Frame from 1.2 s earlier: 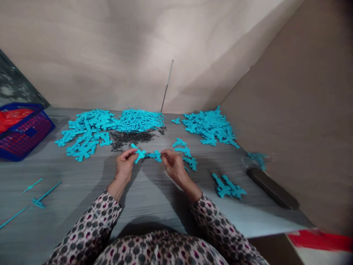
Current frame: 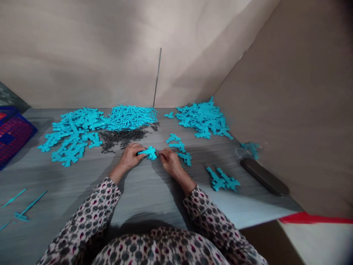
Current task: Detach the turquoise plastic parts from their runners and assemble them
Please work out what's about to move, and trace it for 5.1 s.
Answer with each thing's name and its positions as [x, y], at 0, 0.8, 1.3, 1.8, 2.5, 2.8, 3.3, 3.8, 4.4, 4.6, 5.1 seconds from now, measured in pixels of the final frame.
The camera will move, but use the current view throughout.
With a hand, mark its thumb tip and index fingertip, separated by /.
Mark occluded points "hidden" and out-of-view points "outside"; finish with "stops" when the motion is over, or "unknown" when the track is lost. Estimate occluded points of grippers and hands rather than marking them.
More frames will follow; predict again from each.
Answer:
right hand: [161, 155]/[158, 158] [159, 158]/[155, 158] [159, 158]/[154, 159] [159, 158]/[154, 158] [158, 158]/[154, 158] [158, 158]/[155, 158] [158, 154]/[151, 150] [158, 154]/[153, 152] [157, 153]/[152, 153] [154, 155]/[151, 157] [151, 157]/[149, 160]

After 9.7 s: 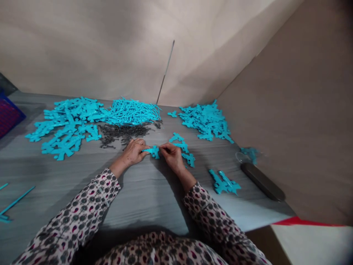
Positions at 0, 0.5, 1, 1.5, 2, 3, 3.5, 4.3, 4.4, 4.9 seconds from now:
left hand: [150, 152]/[151, 151] [150, 152]/[151, 151] [150, 151]/[150, 150] [150, 152]/[150, 151] [145, 153]/[148, 151] [145, 158]/[149, 151] [147, 155]/[149, 153] [149, 159]/[152, 157] [151, 159]/[154, 157] [150, 156]/[150, 153]
right hand: [160, 148]/[158, 151] [158, 154]/[157, 159] [157, 155]/[157, 162] [153, 146]/[150, 149] [153, 148]/[150, 152] [151, 152]/[149, 155] [150, 152]/[147, 151] [152, 159]/[150, 156] [154, 160]/[152, 159] [156, 156]/[153, 159]

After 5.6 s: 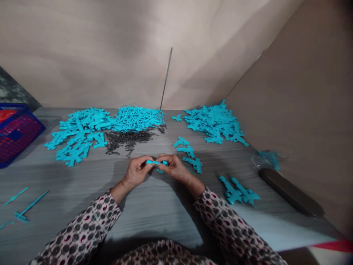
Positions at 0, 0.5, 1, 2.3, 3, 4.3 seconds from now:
turquoise toy gun shell half (cover): [157, 163] [158, 167] [155, 170] [157, 164] [156, 165] [157, 166]
turquoise toy gun shell half (base): [157, 164] [158, 169] [155, 172] [157, 165] [156, 166] [157, 169]
left hand: [154, 163]/[153, 164] [154, 160]/[144, 170] [150, 155]/[142, 169] [156, 164]/[153, 162] [158, 167]/[155, 167] [157, 166]/[155, 166]
right hand: [156, 166]/[155, 167] [152, 169]/[156, 170] [147, 168]/[154, 176] [153, 167]/[155, 167] [157, 168]/[163, 174] [158, 168]/[165, 179]

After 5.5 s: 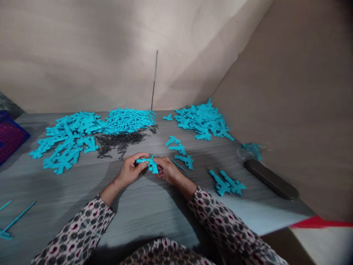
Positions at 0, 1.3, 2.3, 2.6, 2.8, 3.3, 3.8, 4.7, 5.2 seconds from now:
turquoise toy gun shell half (cover): [151, 163] [155, 167] [156, 168] [156, 169] [154, 171] [155, 166] [153, 171] [156, 165] [159, 170]
turquoise toy gun shell half (base): [151, 165] [155, 168] [156, 169] [156, 170] [154, 173] [155, 168] [153, 173] [156, 166] [159, 172]
left hand: [150, 163]/[150, 159] [153, 171]/[154, 175] [151, 166]/[149, 175] [152, 165]/[145, 175] [152, 165]/[146, 175] [150, 158]/[141, 170] [150, 160]/[140, 173] [153, 164]/[153, 165] [156, 169]/[155, 171]
right hand: [152, 157]/[159, 167] [154, 169]/[156, 171] [150, 173]/[161, 179] [149, 173]/[159, 179] [149, 176]/[159, 182] [148, 169]/[155, 175] [147, 176]/[157, 181] [153, 169]/[164, 176] [156, 174]/[166, 182]

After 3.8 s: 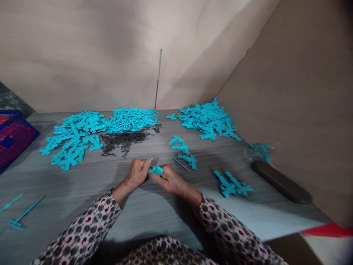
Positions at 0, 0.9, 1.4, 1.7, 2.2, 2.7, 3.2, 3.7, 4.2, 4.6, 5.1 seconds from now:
left hand: [153, 158]/[142, 172] [155, 162]/[155, 164] [159, 168]/[158, 169] [159, 167]/[158, 170] [159, 168]/[157, 170] [160, 169]/[157, 168] [159, 171]/[158, 171] [161, 170]/[156, 166] [160, 170]/[158, 172] [160, 171]/[156, 178] [164, 174]/[157, 184]
right hand: [149, 175]/[159, 180] [156, 168]/[166, 175] [158, 173]/[169, 181] [159, 174]/[168, 180] [162, 171]/[166, 176] [158, 175]/[166, 174] [162, 173]/[171, 183] [158, 178]/[167, 173] [161, 174]/[168, 178] [165, 169]/[163, 172] [165, 170]/[163, 174]

